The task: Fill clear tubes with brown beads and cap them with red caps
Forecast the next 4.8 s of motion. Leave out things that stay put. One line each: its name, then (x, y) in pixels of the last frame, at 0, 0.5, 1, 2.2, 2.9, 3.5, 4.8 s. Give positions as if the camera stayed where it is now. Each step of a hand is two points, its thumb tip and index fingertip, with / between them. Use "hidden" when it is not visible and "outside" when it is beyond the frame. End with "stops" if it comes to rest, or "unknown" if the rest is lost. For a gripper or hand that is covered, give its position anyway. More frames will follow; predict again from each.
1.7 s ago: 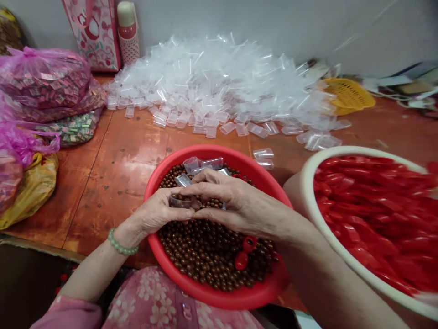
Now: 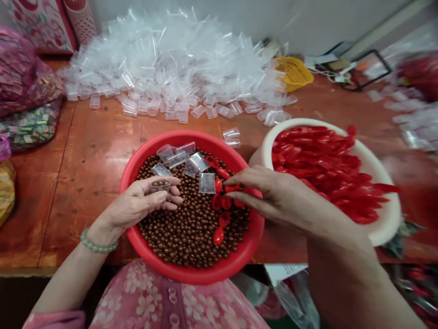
clear plastic tube: (161, 187) (167, 189) (167, 194) (165, 202) (167, 196) (175, 202) (164, 199)
red cap: (219, 235) (219, 235) (219, 235) (219, 235) (219, 235) (204, 222) (178, 195)
clear plastic tube: (207, 183) (207, 183) (185, 186) hidden hidden (188, 186) (188, 186)
left hand: (170, 196)/(180, 182) (177, 197)/(180, 183) (182, 203)/(183, 196) (179, 217)/(176, 213) (179, 207)/(182, 201) (190, 212)/(191, 208) (181, 206)/(175, 201)
right hand: (228, 191)/(221, 190) (214, 206)/(216, 208) (198, 202)/(188, 190) (166, 216)/(182, 207) (177, 214)/(180, 203) (206, 224)/(210, 231) (183, 201)/(175, 197)

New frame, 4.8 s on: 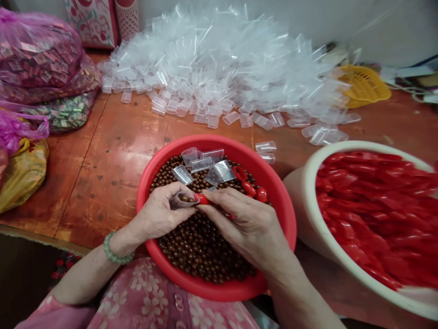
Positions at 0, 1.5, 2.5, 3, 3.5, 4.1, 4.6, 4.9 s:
clear plastic tube: (183, 200) (184, 207) (178, 203) (184, 212) (167, 232) (117, 210) (91, 198) (91, 198)
red cap: (201, 198) (189, 196) (185, 193) (194, 196) (143, 193) (101, 191) stops
clear plastic tube: (183, 175) (183, 175) (183, 175) (183, 175) (183, 175) (181, 173) (176, 182) (175, 189)
left hand: (200, 210)/(195, 204) (200, 220)/(202, 214) (208, 219)/(205, 212) (186, 178)/(210, 205) (147, 207)/(168, 212) (114, 184)/(112, 170) (162, 191)/(173, 175) (161, 191)/(173, 171)
right hand: (204, 206)/(196, 200) (195, 201)/(188, 196) (177, 214)/(175, 181) (180, 221)/(181, 180) (167, 231)/(156, 206) (187, 181)/(186, 175) (182, 185)/(179, 181) (171, 203)/(164, 203)

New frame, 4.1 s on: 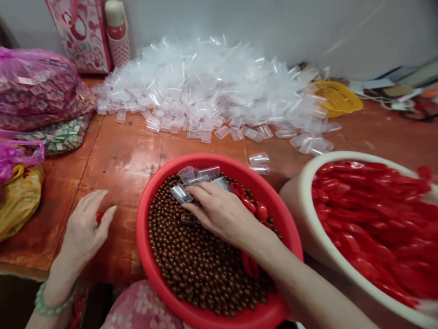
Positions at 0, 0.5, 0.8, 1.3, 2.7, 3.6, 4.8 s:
clear plastic tube: (118, 239) (88, 226) stops
clear plastic tube: (181, 194) (176, 202) (175, 211) (174, 229) (187, 220) (197, 221) (191, 221)
red cap: (250, 265) (250, 265) (250, 265) (250, 265) (254, 261) (253, 214) (220, 221)
left hand: (113, 211)/(110, 195) (163, 217)/(173, 200) (161, 217)/(173, 196) (161, 219)/(169, 197) (199, 228)/(202, 218) (222, 238)/(215, 228) (222, 230)/(210, 228)
right hand: (187, 203)/(185, 196) (182, 206)/(179, 201) (172, 227)/(165, 225) (177, 243)/(163, 225) (239, 231)/(235, 232) (259, 209)/(268, 194) (224, 220)/(220, 202)

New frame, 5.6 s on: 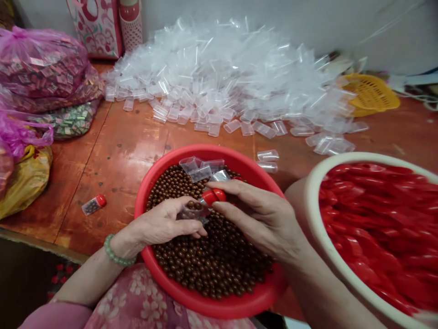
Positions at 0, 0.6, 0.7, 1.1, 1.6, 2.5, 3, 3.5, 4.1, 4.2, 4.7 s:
clear plastic tube: (192, 210) (188, 204) (186, 205) (185, 207) (180, 208) (175, 213) (178, 217) (132, 221) (93, 224) stops
red cap: (214, 196) (215, 204) (216, 200) (189, 197) (187, 198) (180, 197) (178, 203) (108, 194) (101, 215) stops
left hand: (213, 228)/(210, 215) (203, 215)/(205, 208) (204, 217)/(205, 209) (206, 221)/(205, 218) (202, 217)/(199, 220) (176, 177)/(194, 203) (177, 189)/(184, 206) (105, 194)/(111, 189) (147, 209)/(151, 197) (173, 220)/(180, 212) (193, 218)/(200, 224)
right hand: (214, 204)/(203, 189) (218, 208)/(206, 200) (220, 206)/(207, 196) (194, 199)/(184, 189) (187, 212)/(181, 191) (172, 218)/(172, 184) (168, 223)/(168, 191) (207, 200)/(209, 196) (211, 204)/(197, 199) (212, 203)/(197, 197) (229, 205)/(217, 194)

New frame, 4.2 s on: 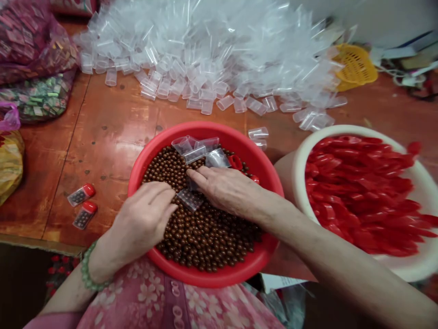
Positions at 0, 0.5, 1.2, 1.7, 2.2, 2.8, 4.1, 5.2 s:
clear plastic tube: (190, 198) hidden hidden (196, 184) (195, 175) (186, 172) (171, 168) (186, 183)
red cap: hidden (244, 208) (234, 208) (229, 199) (231, 204) (209, 201) (222, 161) (210, 166)
left hand: (169, 204)/(176, 195) (188, 201)/(195, 206) (197, 210)/(203, 212) (210, 199)/(217, 178) (210, 190)/(210, 176) (206, 192)/(203, 169) (189, 182)/(191, 167) (209, 192)/(199, 190)
right hand: (205, 184)/(191, 179) (224, 184)/(211, 174) (223, 210)/(212, 200) (218, 202)/(217, 197) (238, 204)/(236, 206) (223, 210)/(221, 216) (220, 161)/(211, 149) (207, 171)/(211, 157)

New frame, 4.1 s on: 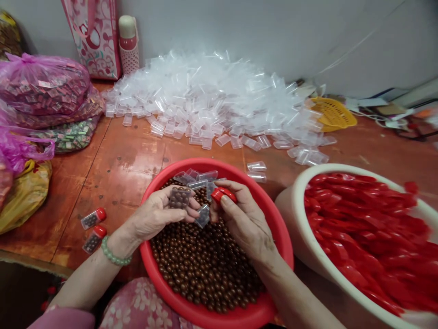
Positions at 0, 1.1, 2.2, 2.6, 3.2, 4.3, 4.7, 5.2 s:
clear plastic tube: (179, 198) (192, 213) (183, 209) (183, 212) (182, 209) (184, 213) (186, 214) (186, 211)
red cap: (223, 195) (212, 199) (211, 195) (192, 197) (187, 198) (191, 205) (186, 207) (187, 202)
left hand: (195, 212)/(196, 198) (212, 222)/(204, 220) (197, 221)/(197, 208) (196, 227)/(194, 218) (197, 219)/(191, 220) (196, 223)/(191, 225) (194, 224)/(193, 224) (194, 221)/(199, 215)
right hand: (221, 195)/(213, 184) (210, 203)/(212, 191) (208, 200)/(211, 188) (190, 199)/(190, 191) (189, 203)/(188, 196) (185, 216)/(179, 196) (189, 210)/(179, 202) (187, 205)/(182, 196)

